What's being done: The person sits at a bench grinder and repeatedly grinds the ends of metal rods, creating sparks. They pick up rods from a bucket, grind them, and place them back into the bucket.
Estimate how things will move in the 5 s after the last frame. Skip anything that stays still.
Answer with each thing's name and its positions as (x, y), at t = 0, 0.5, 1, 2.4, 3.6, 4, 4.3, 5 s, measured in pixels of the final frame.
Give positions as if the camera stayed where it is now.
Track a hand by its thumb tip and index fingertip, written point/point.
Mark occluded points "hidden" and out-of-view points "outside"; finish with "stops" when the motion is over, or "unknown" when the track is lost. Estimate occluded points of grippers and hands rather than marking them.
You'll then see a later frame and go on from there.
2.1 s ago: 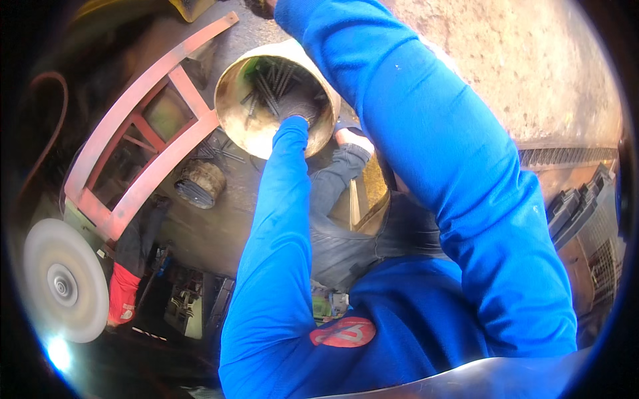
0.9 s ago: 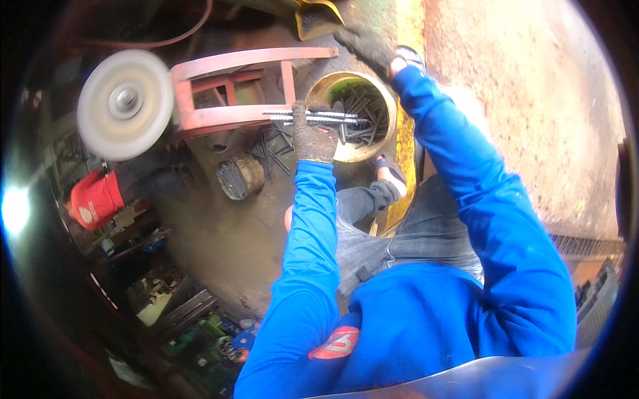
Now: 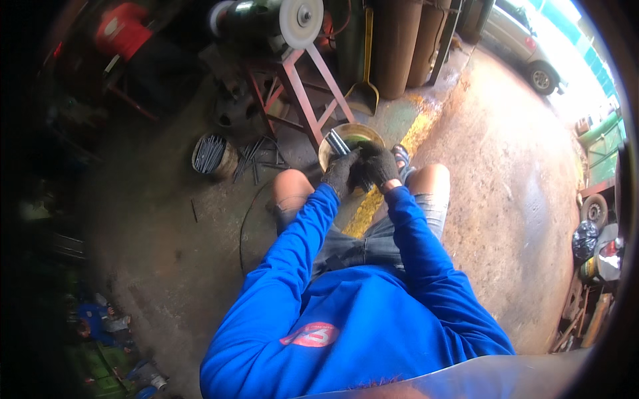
bunch of metal rods: (348, 160) (339, 161) (323, 193) (316, 201) stops
metal rod: hidden hidden (333, 106) (312, 58) (297, 61) (309, 57) (297, 63) (301, 60)
left hand: (351, 151)/(356, 149) (348, 155)/(350, 150) (330, 183)/(332, 182) (325, 189)/(325, 187) (325, 192)/(324, 188) (329, 204)/(329, 190) (323, 193)/(322, 189) (327, 197)/(326, 191)
right hand: (361, 158)/(357, 145) (346, 164)/(344, 153) (333, 109)/(331, 103) (302, 63)/(303, 57) (295, 73)/(293, 69) (301, 70)/(301, 66) (291, 78)/(292, 73) (293, 74)/(293, 64)

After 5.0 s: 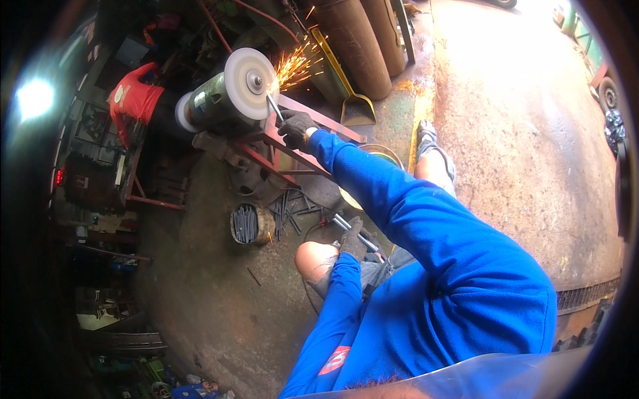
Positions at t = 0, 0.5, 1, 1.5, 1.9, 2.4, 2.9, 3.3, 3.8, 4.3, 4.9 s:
right hand: (281, 133)/(276, 123) (283, 138)/(278, 133) (276, 142)/(284, 140) (280, 124)/(276, 117) (280, 136)/(274, 125) (283, 127)/(281, 122) (284, 126)/(280, 116) (283, 123)/(281, 117) (283, 134)/(280, 128) (278, 123)/(277, 119) (281, 127)/(279, 122)

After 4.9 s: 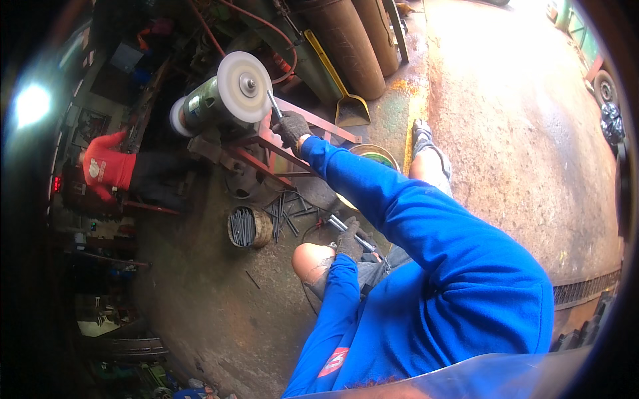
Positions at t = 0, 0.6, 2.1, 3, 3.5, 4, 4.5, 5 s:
metal rod: (281, 116) (275, 121) (285, 122) (270, 129) (278, 114) stops

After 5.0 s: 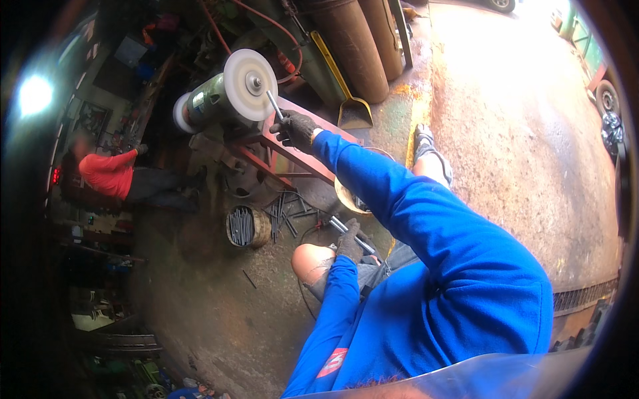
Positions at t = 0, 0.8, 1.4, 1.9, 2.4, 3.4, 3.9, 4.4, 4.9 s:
metal rod: (281, 116) (313, 106) (301, 112) (291, 110) (280, 114) (286, 108) (283, 114) (287, 110) (287, 111)
right hand: (274, 126)/(276, 122) (311, 110)/(307, 110) (295, 123)/(296, 115) (287, 120)/(284, 116) (278, 130)/(276, 122) (283, 118)/(281, 116) (279, 126)/(277, 122) (281, 115)/(281, 108) (280, 115)/(280, 109)

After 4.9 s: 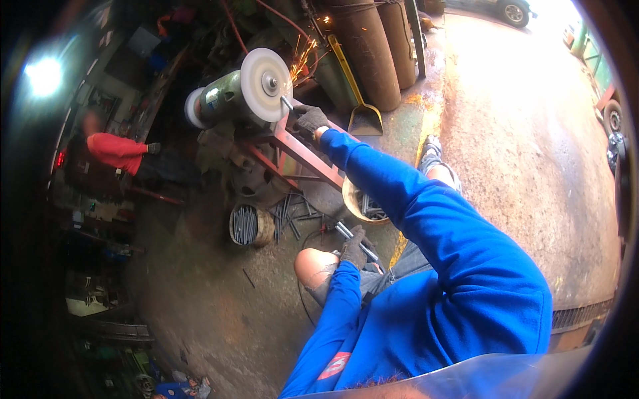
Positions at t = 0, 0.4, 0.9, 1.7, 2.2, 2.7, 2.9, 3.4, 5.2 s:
bunch of metal rods: (356, 241) (357, 242) (355, 243) (355, 237) (356, 240) (353, 240) (348, 235) (345, 207) (344, 239)
metal rod: (299, 115) (306, 104) (313, 100) (357, 163) (337, 139) (337, 137) (355, 159) (369, 193) hidden
left hand: (362, 231)/(360, 226) (362, 232)/(360, 227) (360, 233)/(364, 229) (359, 229)/(358, 223) (361, 229)/(359, 224) (359, 228)/(357, 225) (349, 223)/(351, 223) (351, 191)/(352, 189) (341, 225)/(343, 225)
right hand: (292, 119)/(291, 113) (309, 111)/(301, 104) (312, 104)/(306, 92) (350, 155)/(347, 154) (334, 138)/(330, 137) (331, 138)/(333, 139) (349, 162)/(352, 159) (368, 198)/(370, 191) (342, 122)/(341, 118)

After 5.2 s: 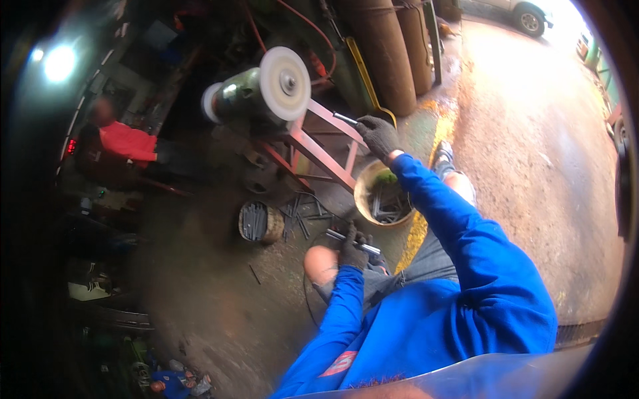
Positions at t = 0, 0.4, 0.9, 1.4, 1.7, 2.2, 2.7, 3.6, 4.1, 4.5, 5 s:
metal rod: (358, 124) (336, 93) (326, 92) (314, 120) (308, 125) (306, 123) (310, 121) (310, 120) (318, 114) (306, 120) (307, 121)
right hand: (359, 125)/(357, 121) (331, 96)/(329, 95) (324, 94)/(324, 95) (314, 121)/(311, 124) (306, 125)/(303, 127) (304, 123)/(303, 124) (309, 122)/(308, 123) (299, 135)/(302, 136) (313, 112)/(309, 118) (307, 121)/(306, 121) (306, 123)/(305, 123)

